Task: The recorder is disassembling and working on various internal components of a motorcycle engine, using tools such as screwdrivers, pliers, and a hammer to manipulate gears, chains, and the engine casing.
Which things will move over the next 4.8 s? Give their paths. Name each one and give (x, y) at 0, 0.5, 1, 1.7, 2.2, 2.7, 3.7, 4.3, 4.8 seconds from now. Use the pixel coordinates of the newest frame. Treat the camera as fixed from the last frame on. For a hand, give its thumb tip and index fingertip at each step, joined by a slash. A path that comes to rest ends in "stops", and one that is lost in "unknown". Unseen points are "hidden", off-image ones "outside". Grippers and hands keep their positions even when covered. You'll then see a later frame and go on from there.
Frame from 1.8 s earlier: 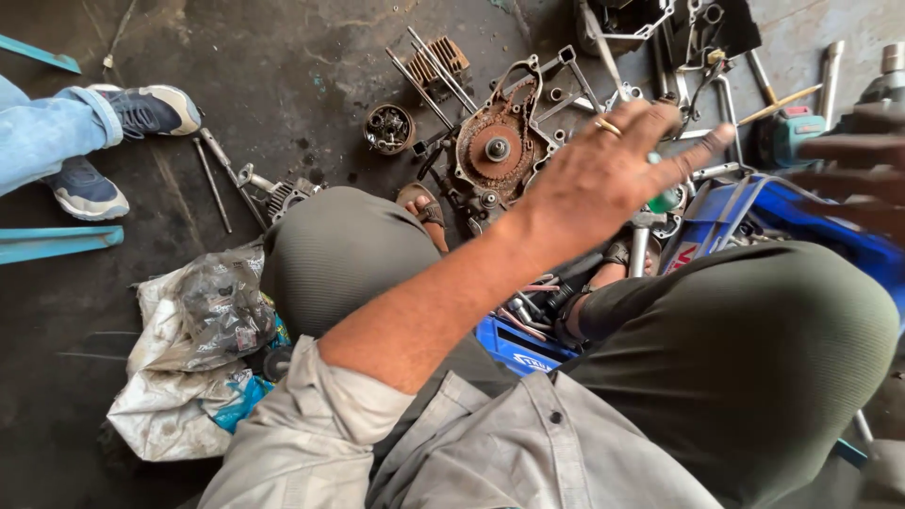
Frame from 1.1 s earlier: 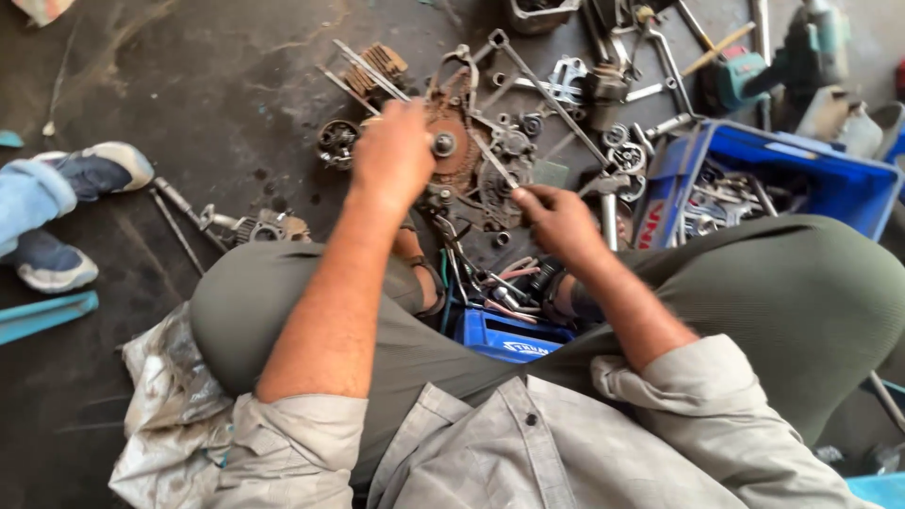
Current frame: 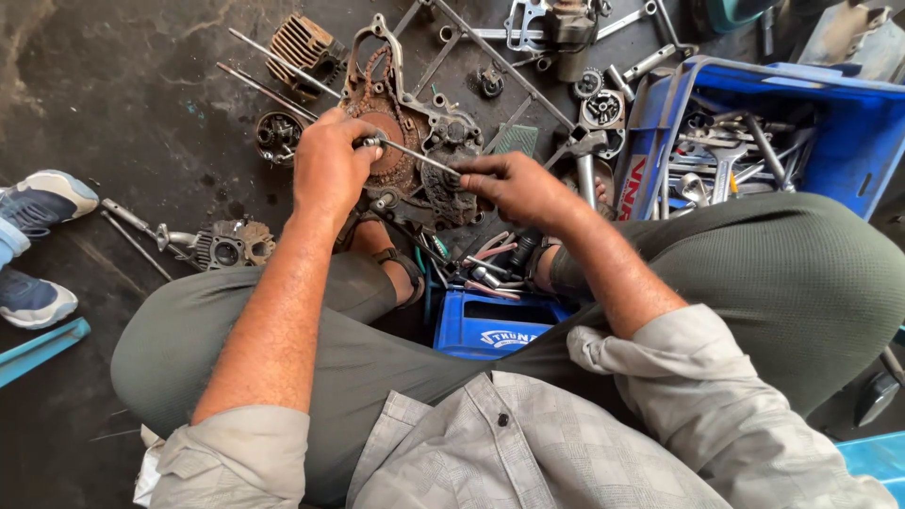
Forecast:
green-handled flat screwdriver: (447, 168) (442, 172) (596, 216) (758, 261) (766, 225) (785, 220) hidden (364, 66) (86, 185)
left hand: (379, 152)/(373, 132) (381, 150)/(372, 129) (379, 130)/(364, 132) (378, 133)/(360, 128) (367, 141)/(355, 135) (363, 143)/(353, 134) (392, 145)/(365, 109) (356, 113)/(444, 101) outside/(79, 120)
right hand: (464, 184)/(452, 172) (454, 190)/(449, 170) (747, 21)/(749, 2) (751, 261)/(729, 263) (729, 220)/(739, 230) (767, 215)/(762, 219) (779, 275)/(778, 278) (422, 169)/(430, 132) (456, 223)/(471, 209)

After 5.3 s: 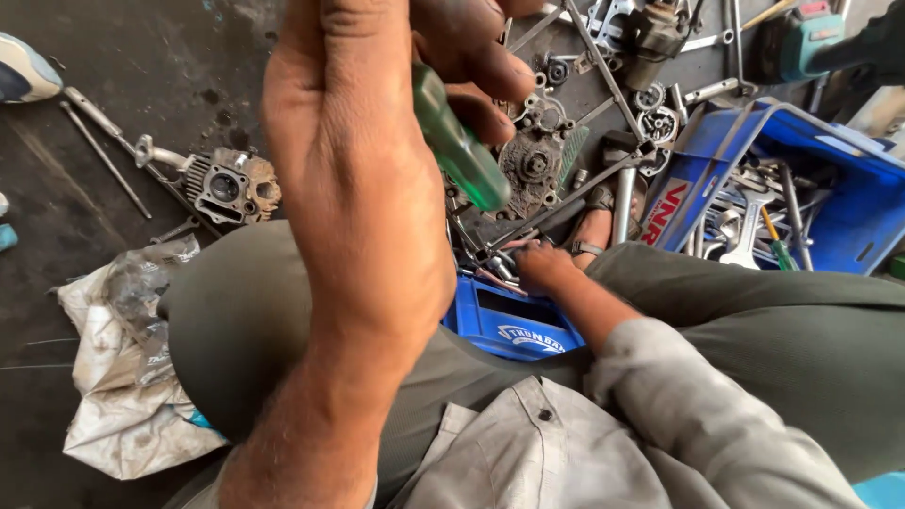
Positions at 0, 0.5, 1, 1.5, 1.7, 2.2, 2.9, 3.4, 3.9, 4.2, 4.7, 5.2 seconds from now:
green-handled flat screwdriver: (424, 92) (294, 12) (337, 52) (399, 59) (433, 30) (613, 158) (577, 136) (523, 69) (450, 88) (459, 90) (448, 95) (467, 97)
tan-handled circlip pliers: hidden hidden hidden (563, 270) (607, 270) (678, 293) (617, 154) (586, 173) (561, 173) (560, 169) (562, 156) (562, 153)
left hand: (345, 26)/(453, 76) outside/(390, 57) (330, 8)/(443, 81) (398, 18)/(497, 76) (446, 7)/(527, 65) (635, 150)/(631, 187) (598, 140)/(581, 166) (576, 88)/(551, 111) (498, 92)/(469, 113) (498, 104)/(470, 115) (483, 101)/(458, 106) (496, 121)/(480, 101)
right hand: (523, 279)/(521, 264) (510, 260)/(511, 244) (510, 294)/(518, 299) (556, 279)/(549, 297) (593, 283)/(585, 291) (675, 315)/(648, 305) (609, 176)/(619, 143) (581, 159)/(591, 127) (559, 181)/(557, 141) (564, 165)/(564, 135) (567, 152)/(564, 128) (561, 150)/(558, 128)

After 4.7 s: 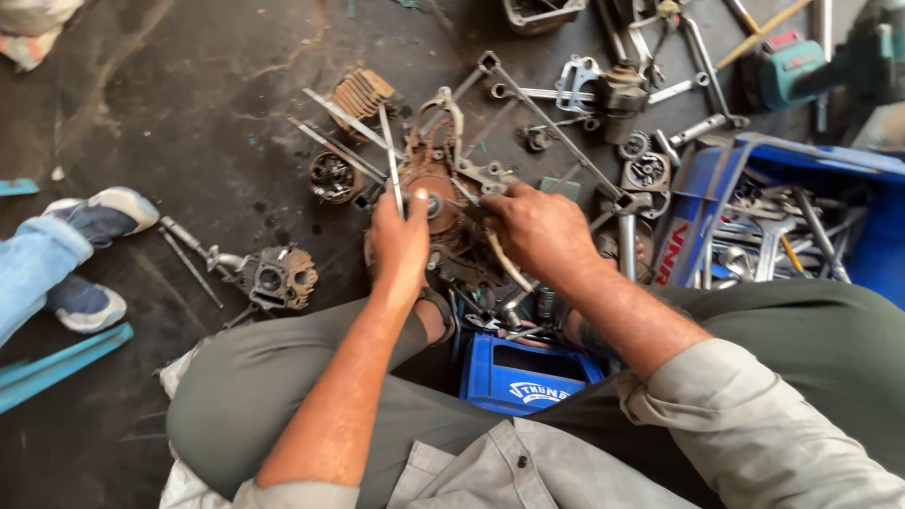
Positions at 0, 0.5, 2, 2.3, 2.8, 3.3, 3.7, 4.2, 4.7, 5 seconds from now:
green-handled flat screwdriver: (396, 191) (405, 192) (414, 186) (414, 187) (417, 183) (417, 182) (416, 182) (418, 183) stops
tan-handled circlip pliers: (488, 226) (482, 225) (462, 227) (462, 227) (463, 227) (464, 227) (452, 233) stops
left hand: (422, 191)/(410, 196) (430, 206)/(420, 192) (429, 205)/(426, 185) (429, 205)/(426, 187) (429, 205)/(425, 185) (429, 205)/(423, 187) (427, 203)/(419, 186) (428, 201)/(417, 187) (424, 192)/(412, 192) (425, 196)/(413, 193)
right hand: (489, 224)/(487, 203) (478, 224)/(478, 205) (468, 227)/(474, 218) (468, 227)/(473, 218) (468, 230)/(471, 219) (464, 218)/(466, 208) (456, 240)/(462, 229) (457, 232)/(466, 218) (456, 227)/(465, 206) (445, 234)/(461, 219)

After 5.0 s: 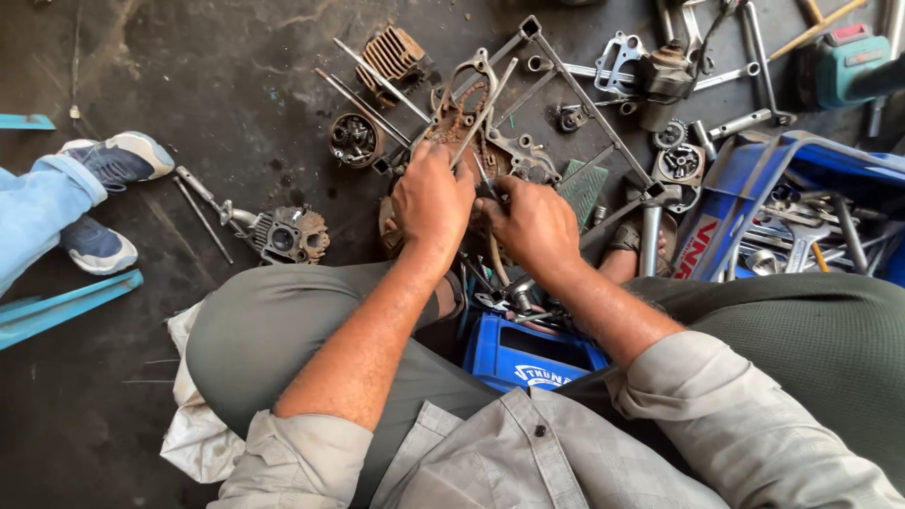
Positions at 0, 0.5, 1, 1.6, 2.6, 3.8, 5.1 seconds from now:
green-handled flat screwdriver: (462, 147) (459, 144) (460, 142) (450, 139) (448, 142) (446, 145) (449, 183)
left hand: (462, 164)/(449, 160) (462, 164)/(448, 163) (465, 163)/(452, 160) (456, 152)/(452, 160) (457, 157)/(452, 162) (456, 153)/(449, 164) (474, 203)/(458, 190)
right hand: (480, 204)/(496, 190) (481, 196)/(501, 185) (483, 197)/(501, 190) (498, 194)/(513, 185) (500, 202)/(508, 188) (501, 199)/(494, 168) (486, 192)/(499, 168)

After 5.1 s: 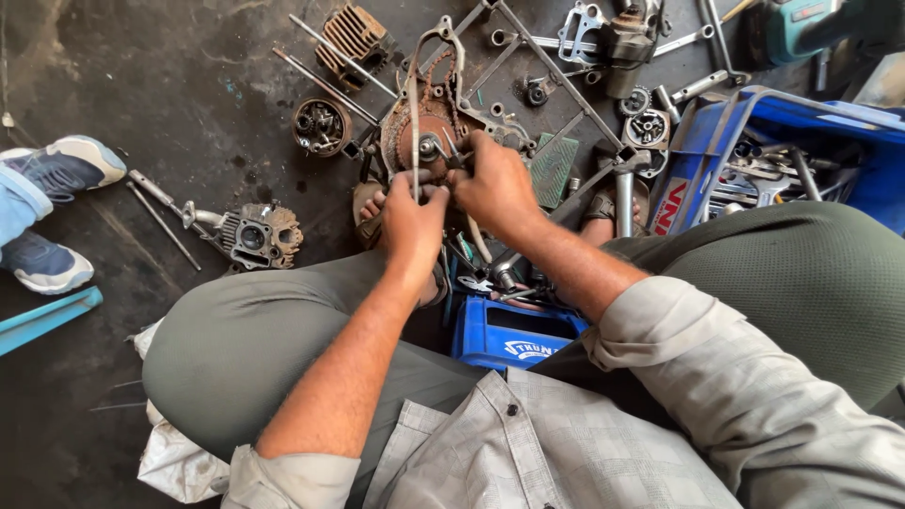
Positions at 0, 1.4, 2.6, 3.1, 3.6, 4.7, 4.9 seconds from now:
green-handled flat screwdriver: (416, 170) (425, 226) (426, 225) (428, 226) (426, 227) (641, 461) outside
left hand: (443, 188)/(426, 176) (458, 234)/(452, 230) (457, 232)/(452, 226) (455, 234)/(445, 222) (457, 233)/(445, 221) (623, 441)/(597, 389) outside
right hand: (453, 174)/(465, 150) (446, 175)/(461, 159) (443, 173)/(457, 156) (443, 170)/(456, 153) (442, 169)/(456, 152) (534, 248)/(531, 231) (531, 285)/(525, 282)

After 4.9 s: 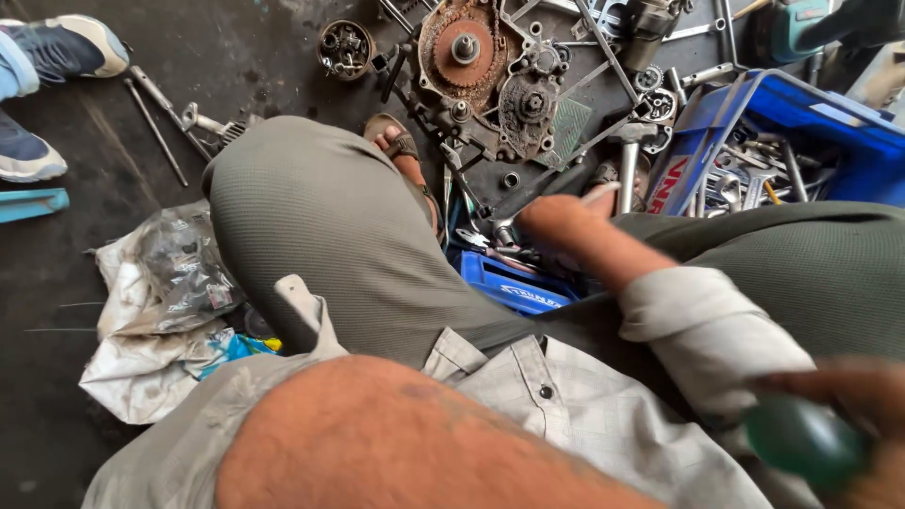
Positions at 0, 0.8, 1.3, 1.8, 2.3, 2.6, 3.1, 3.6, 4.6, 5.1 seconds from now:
green-handled flat screwdriver: (820, 445) outside outside outside outside outside outside (475, 7) (484, 37) (484, 16)
red-handled long-nose pliers: hidden hidden (490, 240) (494, 229) (484, 170) (603, 83) (595, 40) (564, 30) (564, 19) (626, 28)
left hand: (892, 427)/(836, 363) outside outside outside outside outside (475, 9)/(447, 0) (489, 48)/(460, 33) (512, 80)/(483, 49) (520, 40)/(497, 43)
right hand: (543, 235)/(535, 233) (493, 258)/(495, 260) (489, 259)/(483, 243) (476, 246)/(480, 235) (485, 218)/(483, 185) (580, 109)/(571, 83) (615, 48)/(578, 8) (608, 11)/(532, 1) (594, 10)/outside (642, 52)/(634, 16)

